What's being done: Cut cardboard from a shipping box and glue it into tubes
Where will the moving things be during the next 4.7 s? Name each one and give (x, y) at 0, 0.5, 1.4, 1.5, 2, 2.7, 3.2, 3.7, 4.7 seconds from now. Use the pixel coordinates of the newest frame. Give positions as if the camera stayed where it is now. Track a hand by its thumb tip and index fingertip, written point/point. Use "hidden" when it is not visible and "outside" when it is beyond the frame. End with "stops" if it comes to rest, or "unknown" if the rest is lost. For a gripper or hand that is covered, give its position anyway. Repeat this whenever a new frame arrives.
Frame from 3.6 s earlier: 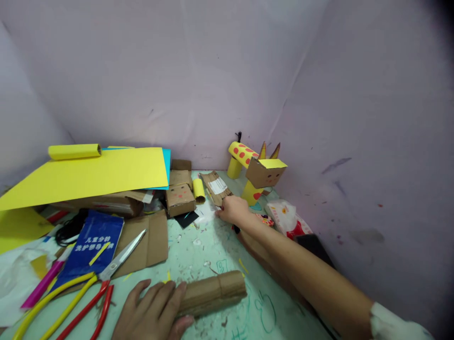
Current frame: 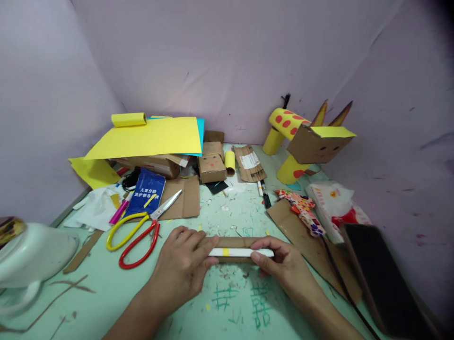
rolled brown cardboard sheet: (226, 247) (226, 247) (223, 251) (223, 252) (223, 250) (218, 251) (217, 258) stops
white marker with yellow band: (240, 252) (241, 253) (239, 254) (240, 255) (240, 258) (241, 270) (188, 241) (190, 245) (193, 247)
left hand: (212, 254)/(219, 239) (211, 254)/(219, 240) (212, 253)/(219, 241) (212, 254)/(219, 242) (213, 258)/(219, 255) (210, 273)/(218, 276) (169, 237)/(171, 238) (170, 240)/(174, 244) (171, 244)/(174, 253)
right hand: (248, 254)/(250, 251) (253, 239)/(248, 223) (224, 250)/(217, 226) (223, 249)/(217, 226) stops

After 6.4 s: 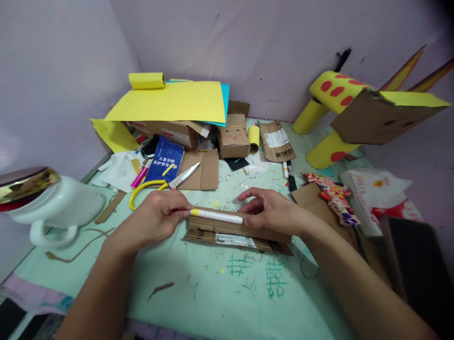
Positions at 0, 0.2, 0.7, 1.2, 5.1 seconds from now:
rolled brown cardboard sheet: (236, 231) (236, 231) (235, 231) (235, 231) (251, 229)
white marker with yellow band: (211, 215) (211, 215) (211, 215) (211, 214) (256, 219)
left hand: (189, 209)/(193, 215) (189, 209)/(192, 216) (191, 210)/(192, 217) (190, 210)/(192, 217) (225, 224)/(237, 220)
right hand: (244, 223)/(238, 205) (244, 223)/(238, 206) (244, 223)/(238, 206) (245, 223)/(238, 207) (281, 235)/(275, 215)

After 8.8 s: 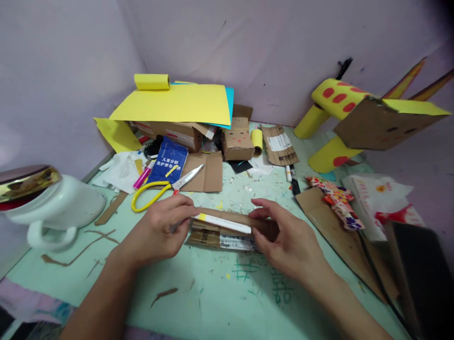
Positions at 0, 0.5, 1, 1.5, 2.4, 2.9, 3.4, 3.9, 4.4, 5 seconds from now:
rolled brown cardboard sheet: (233, 231) (232, 231) (232, 232) (243, 233) (258, 230) (257, 231) (255, 232) (247, 232) (241, 233) (234, 230)
white marker with yellow band: (219, 222) (221, 226) (234, 220) (247, 222) (276, 227) (272, 227) (269, 227) (257, 227) (254, 227) (211, 219)
left hand: (188, 218)/(203, 215) (192, 219)/(202, 216) (205, 216)/(213, 215) (216, 223)/(224, 217) (243, 226)/(249, 224) (239, 226)/(248, 225) (241, 225)/(249, 225) (238, 224)/(247, 224) (236, 226)/(246, 225) (182, 215)/(190, 212)
right hand: (260, 230)/(251, 203) (259, 229)/(250, 204) (258, 230)/(248, 202) (285, 244)/(277, 213) (299, 254)/(291, 214) (291, 231)/(291, 217) (291, 230)/(291, 220) (256, 237)/(250, 203) (251, 231)/(247, 200) (251, 231)/(248, 200)

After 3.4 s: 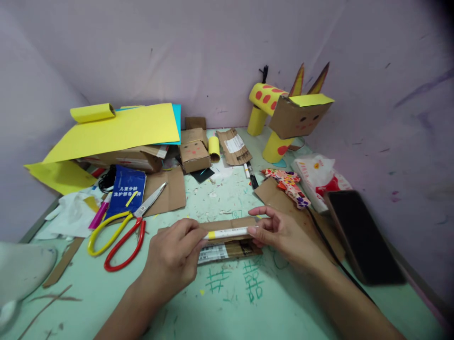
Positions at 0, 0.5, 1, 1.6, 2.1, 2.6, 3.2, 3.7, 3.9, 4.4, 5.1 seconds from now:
rolled brown cardboard sheet: (216, 241) (208, 244) (205, 246) (198, 245) (198, 245) (198, 245) (197, 245) (199, 243) (197, 245) (197, 245) (200, 238)
white marker with yellow band: (225, 233) (213, 237) (211, 237) (166, 243) (171, 245) (170, 245) (158, 232) (154, 223) (153, 224) (153, 211) (146, 219)
left hand: (201, 239)/(209, 236) (198, 238)/(209, 235) (199, 240)/(210, 236) (139, 247)/(149, 241) (147, 248)/(158, 244) (147, 248)/(159, 243) (135, 241)/(145, 234) (137, 236)/(144, 236) (140, 234)/(143, 231) (141, 219)/(142, 209) (255, 179)/(258, 173)
right hand: (246, 228)/(250, 217) (216, 246)/(206, 214) (214, 241)/(205, 211) (214, 240)/(206, 211) (215, 240)/(208, 210) (214, 239)/(208, 210) (214, 239)/(208, 210) (214, 237)/(207, 210) (215, 238)/(207, 210) (213, 241)/(205, 210) (213, 241)/(204, 212)

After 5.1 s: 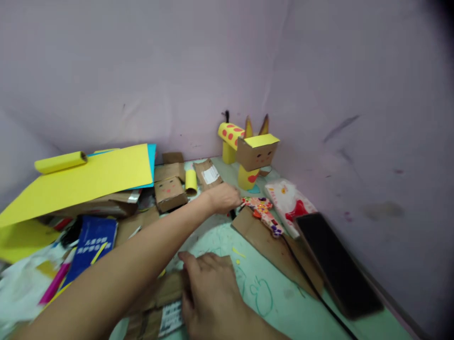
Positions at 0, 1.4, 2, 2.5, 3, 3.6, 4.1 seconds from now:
black pen: (233, 212) (210, 199) (95, 327) (117, 332) (123, 335) (119, 333) (110, 330)
small curved cardboard piece with white label: (209, 175) (209, 179) (202, 186) stops
left hand: (233, 211)/(235, 203) (205, 209)/(200, 207) outside/(127, 276) (145, 315)/(145, 315) (151, 317)/(151, 317) (149, 312)/(150, 311) (144, 310)/(146, 309)
right hand: (188, 300)/(179, 261) (189, 310)/(178, 276) (189, 295)/(180, 268) (188, 293)/(181, 263) stops

